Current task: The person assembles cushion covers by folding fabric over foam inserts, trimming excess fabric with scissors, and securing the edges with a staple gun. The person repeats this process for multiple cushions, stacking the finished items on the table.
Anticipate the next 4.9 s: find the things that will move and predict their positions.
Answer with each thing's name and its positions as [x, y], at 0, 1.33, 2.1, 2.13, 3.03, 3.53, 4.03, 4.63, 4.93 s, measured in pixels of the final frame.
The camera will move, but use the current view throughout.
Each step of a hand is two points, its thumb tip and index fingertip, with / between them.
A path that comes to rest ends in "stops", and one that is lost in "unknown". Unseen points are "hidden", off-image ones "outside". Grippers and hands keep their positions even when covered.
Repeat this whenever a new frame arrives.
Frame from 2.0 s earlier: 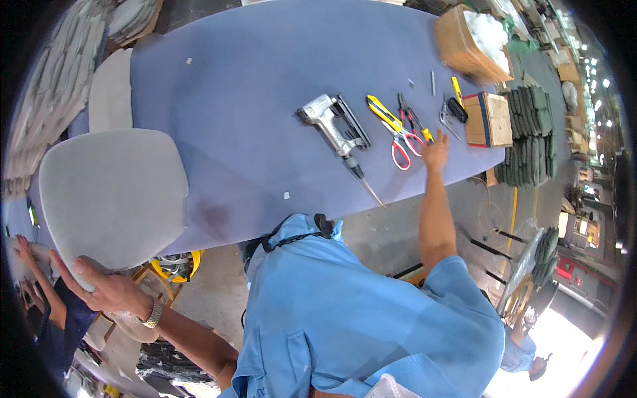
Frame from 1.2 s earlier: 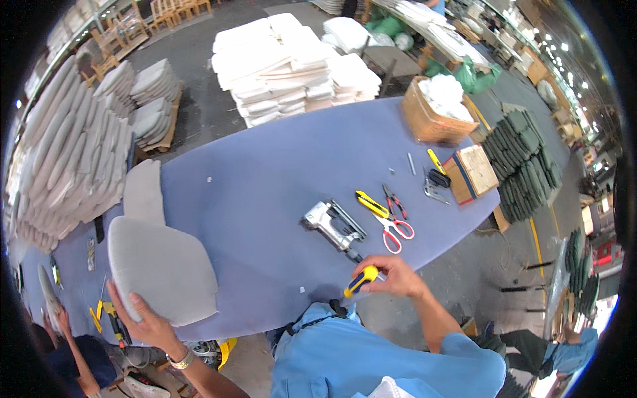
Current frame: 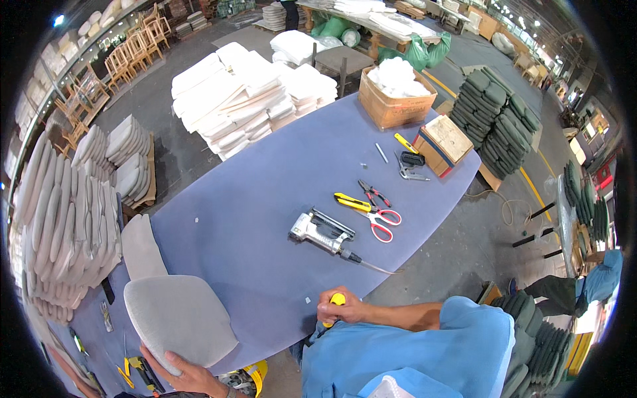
grey fabric-covered cushion: [179, 318] [157, 336] [167, 330] [166, 333] [160, 345] [164, 355] [161, 342] stops
yellow-handled screwdriver: [334, 306] [302, 342] [317, 315] [316, 315] [292, 358] [295, 369] [301, 359] [285, 367] [302, 355]
left hand: [166, 351]/[142, 347] [184, 345]/[155, 348] [193, 336]/[162, 341] [194, 335]/[162, 340] [186, 352]/[155, 356] [190, 360]/[161, 367] [192, 352]/[162, 357] stops
right hand: [317, 310]/[328, 316] [306, 308]/[319, 305] [307, 287]/[321, 282] [306, 287]/[320, 282] [291, 308]/[304, 304] [300, 326]/[311, 324] [312, 346]/[318, 343] [298, 342]/[310, 339] [313, 346]/[317, 344]

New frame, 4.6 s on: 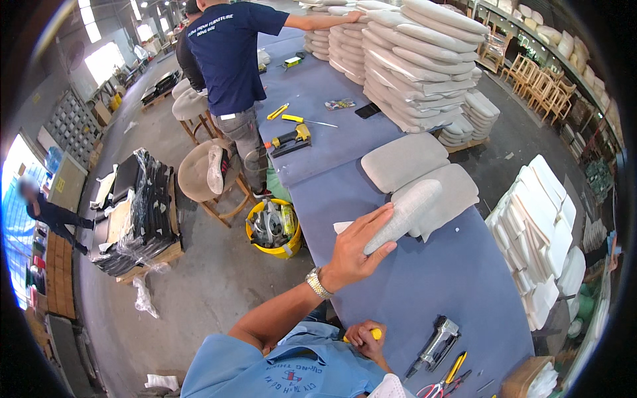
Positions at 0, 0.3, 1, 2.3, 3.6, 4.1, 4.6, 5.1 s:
grey fabric-covered cushion: [406, 214] [405, 214] [407, 224] [406, 231] [431, 340] [419, 342] [427, 311] [439, 299]
yellow-handled screwdriver: [366, 335] [358, 341] [342, 322] [354, 326] hidden hidden [365, 341] [368, 349]
left hand: [393, 245]/[392, 211] [390, 245]/[390, 210] [387, 255]/[388, 224] [388, 263]/[390, 230] [397, 349]/[422, 337] [380, 347]/[403, 339] [393, 323]/[427, 306] [414, 296]/[442, 280]
right hand: [359, 330]/[359, 340] [342, 336]/[341, 340] [320, 306]/[322, 311] [336, 321]/[339, 328] [345, 317]/[345, 323] [346, 316]/[345, 322] [352, 331]/[350, 336] [356, 332]/[353, 340]

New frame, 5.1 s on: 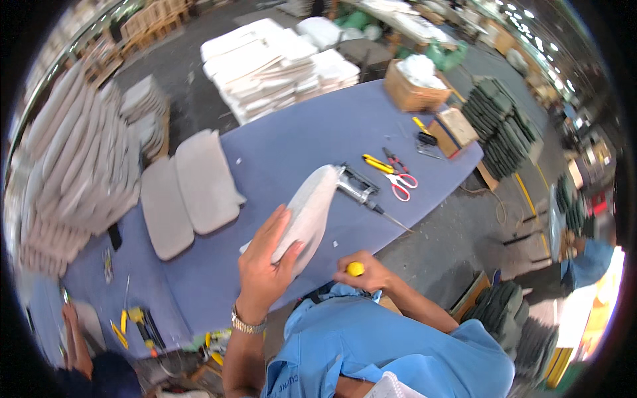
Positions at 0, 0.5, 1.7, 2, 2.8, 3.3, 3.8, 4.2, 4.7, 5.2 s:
grey fabric-covered cushion: [307, 217] [288, 219] [308, 215] [312, 224] [311, 223] [309, 222] [300, 201] [307, 214] [300, 212] [350, 233]
yellow-handled screwdriver: [354, 269] [378, 213] [380, 173] stops
left hand: [300, 244]/[287, 213] [268, 245]/[250, 222] [317, 230]/[288, 220] [319, 226]/[291, 218] [312, 222]/[286, 212] [314, 222]/[288, 213] [286, 214]/[263, 200] [277, 213]/[251, 198] [267, 211]/[245, 183] [318, 265]/[316, 239]
right hand: [336, 283]/[345, 282] [372, 220]/[377, 207] [351, 284]/[351, 279] [348, 280]/[348, 273] [356, 288]/[351, 286] [359, 293]/[353, 292] [350, 282]/[352, 278] [315, 292]/[322, 295] [321, 278]/[319, 268] [356, 247]/[377, 202]

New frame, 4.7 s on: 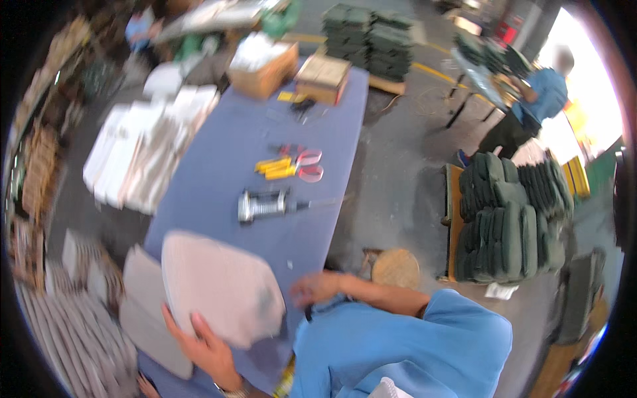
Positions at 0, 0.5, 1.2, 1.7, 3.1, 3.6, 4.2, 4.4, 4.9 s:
grey fabric-covered cushion: [221, 289] [260, 292] [246, 306] [221, 295] [213, 283] [204, 282] [217, 297] [215, 278] [212, 262]
silver pneumatic staple gun: [263, 205] hidden hidden hidden [264, 203] [269, 198] [274, 187] stops
left hand: [194, 312]/[164, 302] [267, 325]/[248, 304] [285, 340]/[287, 345] [261, 345]/[253, 342] [132, 267]/[140, 252] [133, 285]/[133, 272] [175, 330]/[159, 309] [199, 301]/[185, 288] [211, 282]/[193, 279]
right hand: [299, 306]/[293, 297] [273, 301]/[256, 252] [236, 313]/[210, 258] [221, 286]/[197, 250] [295, 212]/[285, 204] [287, 206]/[276, 192] [254, 234]/[241, 229] [233, 269]/[185, 251] [197, 248]/[195, 241]

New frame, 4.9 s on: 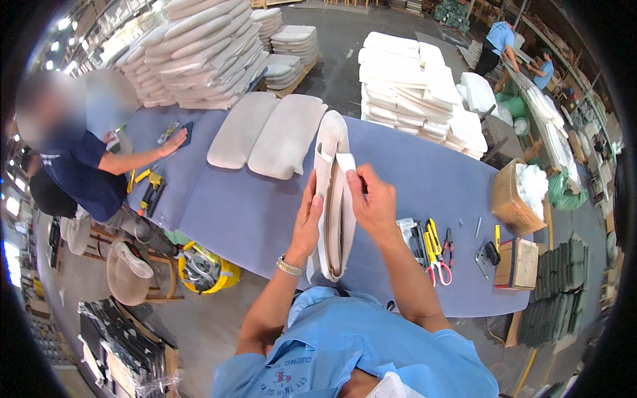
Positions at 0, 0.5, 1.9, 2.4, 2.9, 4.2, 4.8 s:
grey fabric-covered cushion: [334, 194] [332, 217] [328, 220] [345, 225] [333, 227] [337, 219] [337, 222]
red and white handled scissors: [436, 266] [436, 266] [437, 265] [434, 269] [435, 268] [373, 235] [369, 231]
left hand: [315, 196]/[312, 174] [316, 128]/[329, 124] [279, 159]/[269, 167] [306, 240]/[299, 164] [321, 220]/[318, 198] [306, 197]/[289, 207] [309, 202]/[299, 208]
right hand: [347, 179]/[352, 175] [356, 196]/[356, 208] [427, 260]/[432, 257] [430, 270]/[434, 269] [435, 282]/[443, 271] [361, 278]/[363, 242] [360, 269]/[355, 243]

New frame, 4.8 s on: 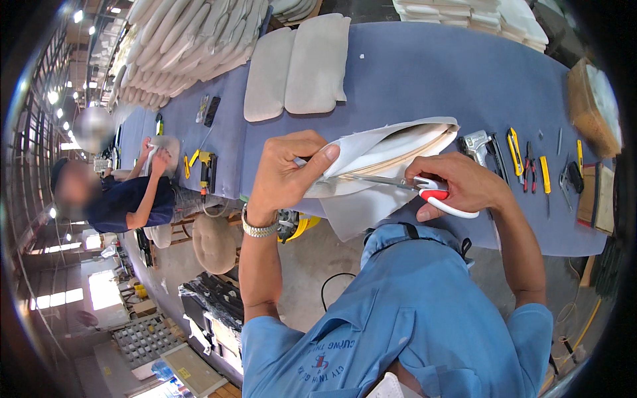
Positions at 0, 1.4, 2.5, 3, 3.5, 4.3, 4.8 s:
red and white handled scissors: [413, 187] [404, 186] [400, 188] [400, 180] [401, 179] [406, 181] [404, 184]
left hand: [336, 151]/[329, 159] [342, 151]/[333, 156] [341, 145]/[331, 152] [336, 121]/[323, 135] [336, 123]/[323, 138] [337, 123]/[329, 135] [346, 120]/[329, 136]
right hand: [417, 223]/[412, 185] [404, 221]/[393, 186] [398, 220]/[393, 190] [395, 215]/[398, 173] [397, 216]/[393, 174] [402, 218]/[398, 177] [402, 214]/[393, 187]

